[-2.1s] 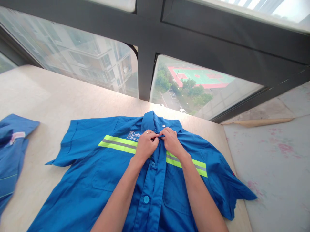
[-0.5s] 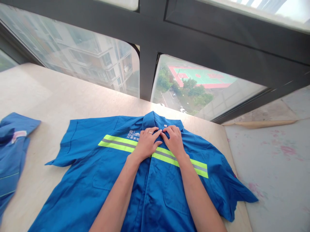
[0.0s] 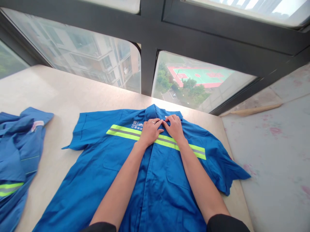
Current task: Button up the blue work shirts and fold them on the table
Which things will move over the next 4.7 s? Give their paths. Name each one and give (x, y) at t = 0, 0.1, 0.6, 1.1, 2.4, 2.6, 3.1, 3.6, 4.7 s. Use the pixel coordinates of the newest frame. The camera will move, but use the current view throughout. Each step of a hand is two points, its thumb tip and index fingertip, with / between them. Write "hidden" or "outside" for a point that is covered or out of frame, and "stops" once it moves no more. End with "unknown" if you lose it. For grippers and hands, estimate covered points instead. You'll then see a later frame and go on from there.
bright blue short-sleeved work shirt with reflective stripes: (148, 184) (148, 186) (141, 194) (137, 198) (127, 182) (127, 183) (128, 183) (129, 182) (128, 197)
left hand: (162, 129)/(164, 121) (162, 132)/(163, 125) (169, 218)/(164, 185) (160, 207)/(157, 179) (210, 160)/(201, 152) (202, 158)/(200, 145) (208, 168)/(200, 140) (209, 148)/(199, 135) unknown
right hand: (164, 121)/(165, 122) (164, 120)/(165, 121) (163, 121)/(165, 119) (207, 151)/(213, 143) (257, 169)/(234, 163) (249, 170)/(227, 167) (237, 160)/(234, 157) (223, 174)/(220, 164) (186, 180)/(183, 159)

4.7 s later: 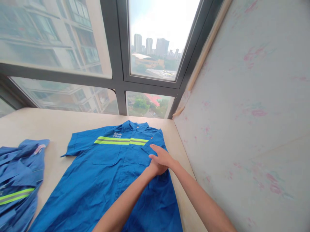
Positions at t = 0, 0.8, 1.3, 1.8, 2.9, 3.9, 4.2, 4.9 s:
bright blue short-sleeved work shirt with reflective stripes: (118, 176) (122, 182) (119, 180) (108, 183) (119, 179) (130, 182) (130, 182) (124, 214)
right hand: (152, 155)/(149, 145) (158, 151)/(157, 145) (101, 152)/(99, 143) (104, 141)/(110, 140) (106, 139)/(109, 131) (142, 178)/(145, 164) outside/(147, 213) outside

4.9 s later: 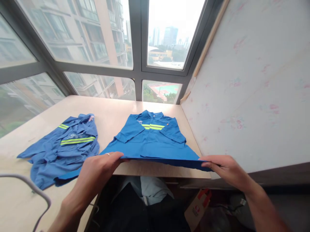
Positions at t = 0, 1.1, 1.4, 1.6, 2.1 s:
right hand: (203, 161)/(196, 160) (172, 123)/(175, 121) (176, 118)/(179, 116) (176, 117)/(180, 116) (159, 152)/(158, 143)

